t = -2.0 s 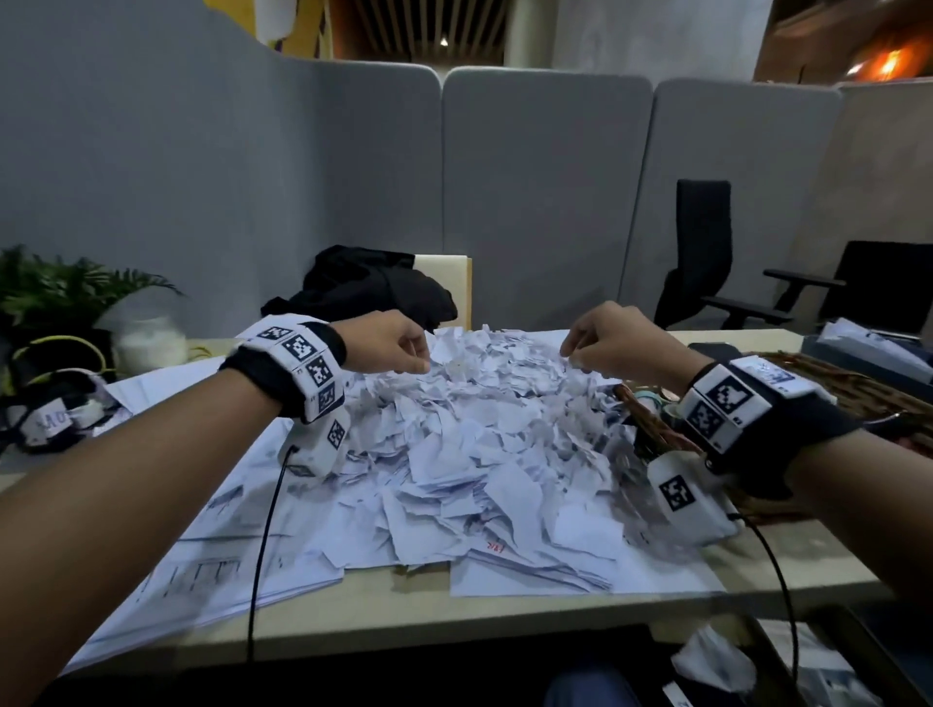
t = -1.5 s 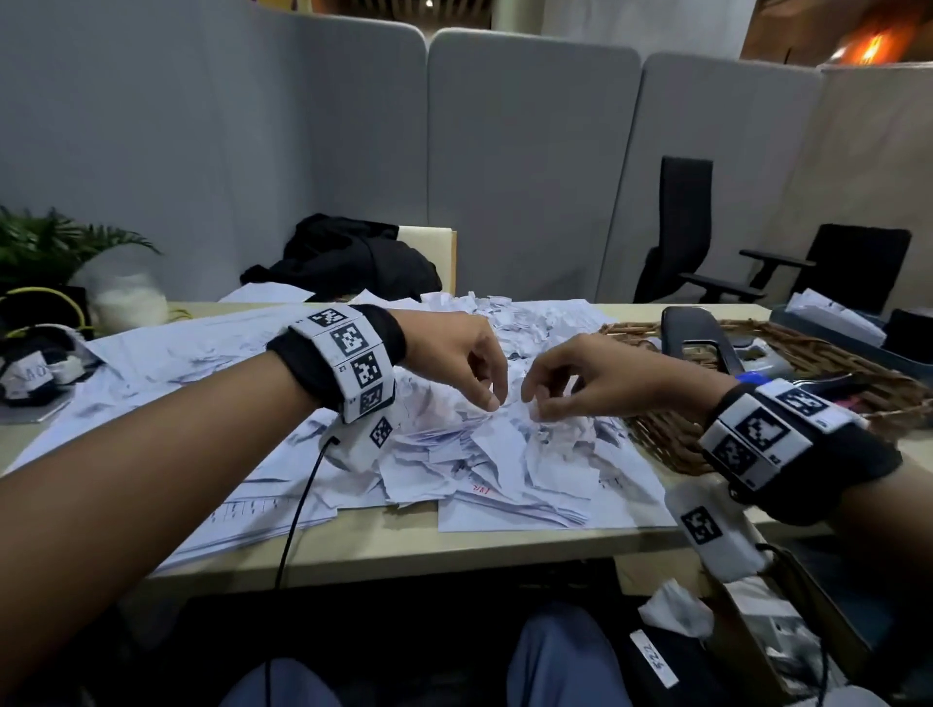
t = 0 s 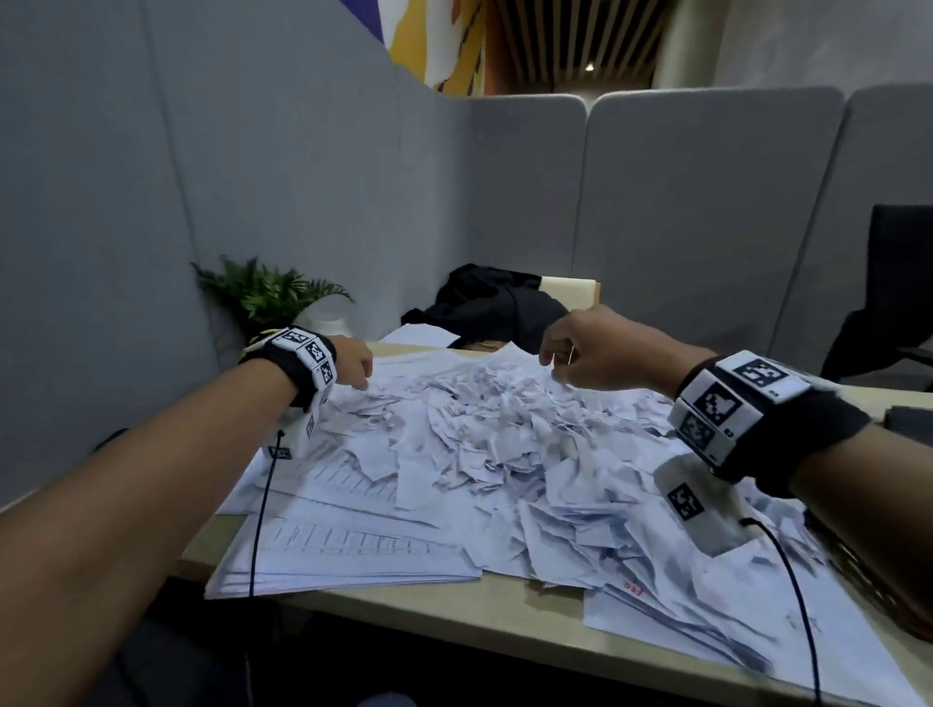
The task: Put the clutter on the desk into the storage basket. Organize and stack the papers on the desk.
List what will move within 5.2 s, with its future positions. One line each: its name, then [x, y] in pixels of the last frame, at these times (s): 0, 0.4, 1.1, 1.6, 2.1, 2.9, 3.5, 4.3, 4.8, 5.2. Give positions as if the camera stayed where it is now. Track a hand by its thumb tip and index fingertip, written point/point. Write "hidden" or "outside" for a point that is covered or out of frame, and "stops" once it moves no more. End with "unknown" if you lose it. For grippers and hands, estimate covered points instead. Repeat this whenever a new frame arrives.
stack of printed sheets: [415, 373] [415, 373] [438, 364] [463, 345] [426, 264] [465, 277] [527, 241] [532, 286] [545, 283] [556, 281]
printed sheets with tables: hidden hidden hidden hidden hidden hidden [360, 374] [434, 361] [435, 308] [421, 216]
left hand: [366, 382]/[365, 371] [351, 381]/[348, 367] [389, 374]/[389, 371] [394, 323]/[401, 330] [344, 228]/[354, 230] [380, 314]/[372, 290] [353, 339]/[356, 340] [422, 376]/[410, 366] [412, 293]/[425, 285] [350, 237]/[363, 217]
right hand: [558, 369]/[542, 367] [514, 383]/[497, 381] [491, 385]/[479, 381] [503, 380]/[495, 374] [526, 321]/[533, 304] [494, 292]/[500, 282] [547, 251]/[560, 242] [550, 281]/[558, 276] [564, 277]/[572, 270] [576, 273]/[587, 268]

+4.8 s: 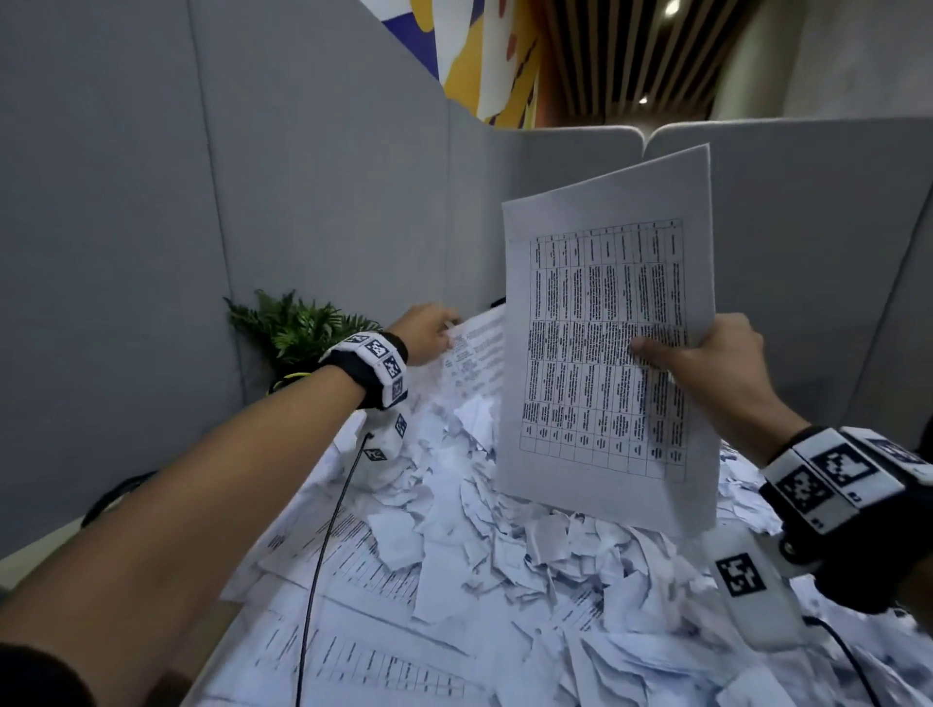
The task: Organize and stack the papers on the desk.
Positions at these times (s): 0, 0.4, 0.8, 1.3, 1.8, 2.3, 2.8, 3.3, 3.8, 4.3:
stack of printed sheets: [606, 343] [620, 341] [618, 299] [491, 319] [403, 389] [414, 372] [545, 310] [549, 329] [548, 341] [545, 330]
printed sheets with tables: [474, 357] [464, 259] [449, 208] hidden hidden hidden hidden hidden hidden hidden
printed sheets with tables: hidden hidden hidden hidden hidden hidden [393, 431] [393, 431] [418, 411] [384, 283]
left hand: [450, 339]/[464, 330] [384, 280]/[400, 258] [382, 314]/[377, 283] [349, 321]/[402, 316] [332, 381]/[334, 357] [342, 348]/[348, 339] [346, 413]/[355, 416] [394, 414]/[381, 406] [409, 398]/[406, 397] [356, 256]/[356, 249]
right hand: [630, 338]/[641, 330] [647, 335]/[660, 329] [640, 318]/[645, 308] [536, 305]/[545, 300] [451, 397]/[479, 352] [457, 403]/[460, 383] [564, 330]/[575, 315] [568, 349]/[579, 338] [567, 354]/[578, 343] [566, 345]/[579, 338]

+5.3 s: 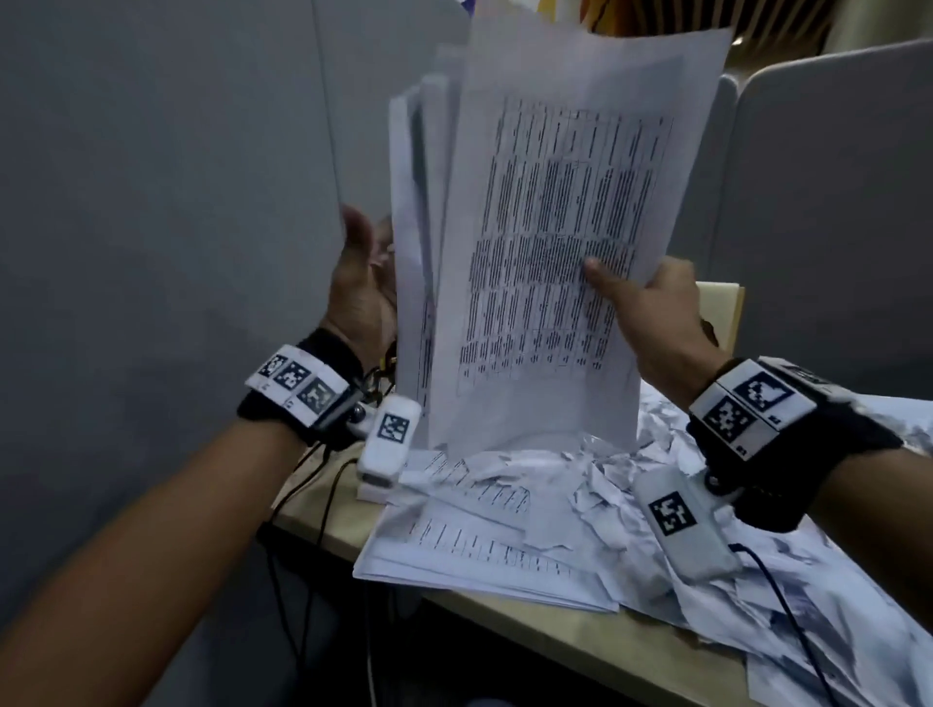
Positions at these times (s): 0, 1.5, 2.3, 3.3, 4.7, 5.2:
stack of printed sheets: [561, 248] [520, 315] [607, 297] [624, 295] [597, 305] [618, 310]
sheets marked TASK LIST in blue: [481, 488] [481, 488] [481, 488] [451, 435] [424, 201] [454, 201]
left hand: [398, 214]/[452, 218] [472, 298]/[423, 298] [461, 454]/[425, 448] [443, 370]/[441, 369] [382, 259]/[379, 240] [385, 263]/[361, 245]
right hand: [582, 255]/[589, 255] [555, 317]/[559, 294] [634, 308]/[648, 297] [641, 312]/[661, 302] [624, 311]/[629, 310] [619, 317]/[624, 313]

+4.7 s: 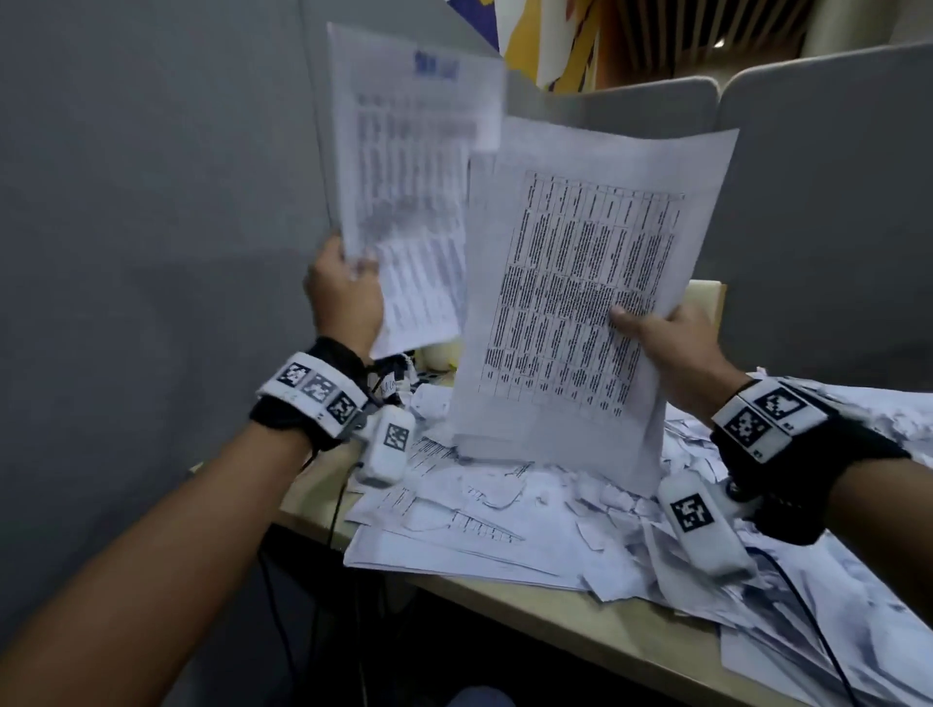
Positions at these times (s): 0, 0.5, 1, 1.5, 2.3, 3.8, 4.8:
stack of printed sheets: [580, 299] [601, 303] [545, 307] [518, 337] [533, 277] [566, 302] [692, 310]
sheets marked TASK LIST in blue: [411, 197] [438, 198] [523, 336] [507, 368] [516, 324] [595, 342] [698, 324]
sheets marked I.T in blue: hidden hidden hidden hidden hidden [451, 418] [558, 218]
left hand: [371, 254]/[368, 235] [374, 258]/[350, 240] [473, 347]/[466, 327] [476, 313]/[466, 304] [487, 291]/[456, 287] [429, 396]/[416, 382] [536, 295]/[530, 279]
right hand: [606, 304]/[611, 303] [601, 310]/[606, 306] [564, 340]/[572, 312] [555, 318]/[572, 286] [550, 315]/[556, 291] [610, 312]/[626, 330] [730, 313]/[733, 303]

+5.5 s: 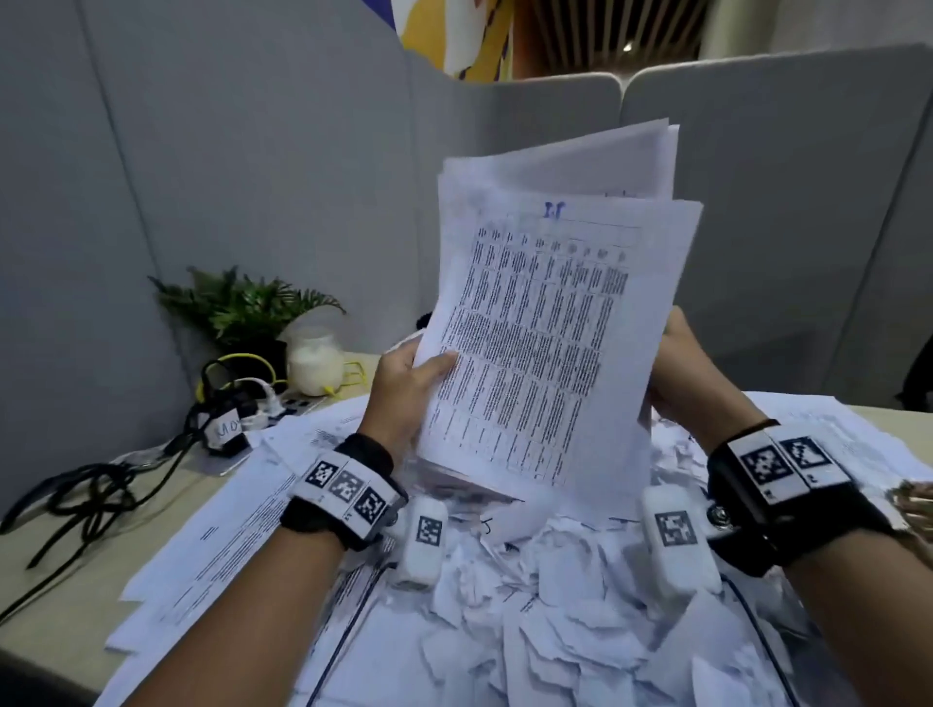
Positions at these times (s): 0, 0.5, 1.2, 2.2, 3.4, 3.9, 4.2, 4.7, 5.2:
stack of printed sheets: [551, 313] [530, 319] [564, 277] [589, 299] [558, 318] [558, 330] [565, 327] [565, 333] [566, 336]
sheets marked I.T in blue: [542, 347] [520, 319] [556, 270] [585, 333] [555, 346] [557, 357] [563, 358] [564, 362] [564, 367]
sheets marked HR in red: hidden hidden hidden hidden [755, 411] [755, 411] [755, 411] [762, 380] [745, 318]
left hand: [451, 354]/[459, 349] [457, 355]/[432, 343] [492, 297]/[492, 275] [549, 293]/[518, 281] [517, 328]/[511, 309] [520, 341]/[510, 325] [518, 337]/[510, 319] [520, 343]/[515, 324] [524, 346]/[521, 327]
right hand: [595, 337]/[597, 335] [571, 319]/[583, 300] [600, 302]/[611, 289] [617, 329]/[621, 308] [820, 445]/[825, 452] unknown

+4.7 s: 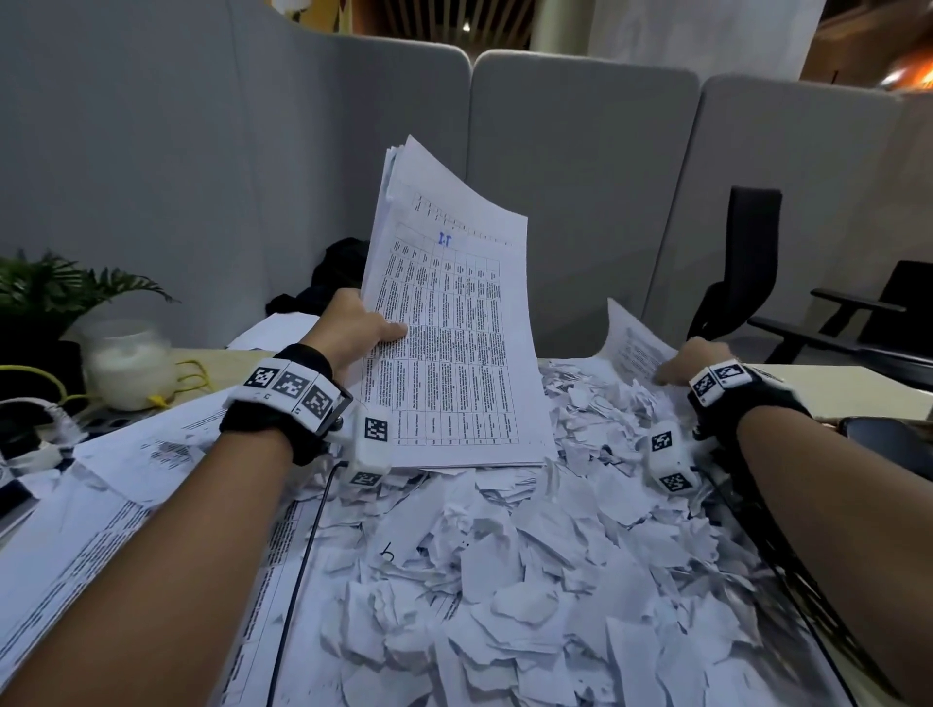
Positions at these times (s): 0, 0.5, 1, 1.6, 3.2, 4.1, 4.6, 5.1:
stack of printed sheets: [455, 313] [455, 317] [455, 319] [504, 305] [500, 250] [492, 262] [488, 268] [476, 268]
sheets marked HR in red: [636, 350] [629, 294] [693, 157] [536, 275] [503, 297] [498, 304] [494, 310] [484, 304]
printed sheets with tables: hidden hidden hidden hidden [639, 387] [643, 384] [627, 343] [654, 279]
left hand: [409, 327]/[401, 307] [413, 330]/[407, 309] [411, 333]/[411, 309] [432, 266]/[455, 276] [448, 255]/[443, 255] [446, 264]/[440, 263] [444, 267]/[431, 270] [431, 262]/[405, 260]
right hand: [652, 379]/[683, 375] [696, 311]/[709, 310] [714, 213]/[717, 193] [564, 339]/[562, 323] [664, 404]/[673, 405] [636, 394]/[640, 382] [658, 368]/[673, 361] [722, 255]/[731, 254]

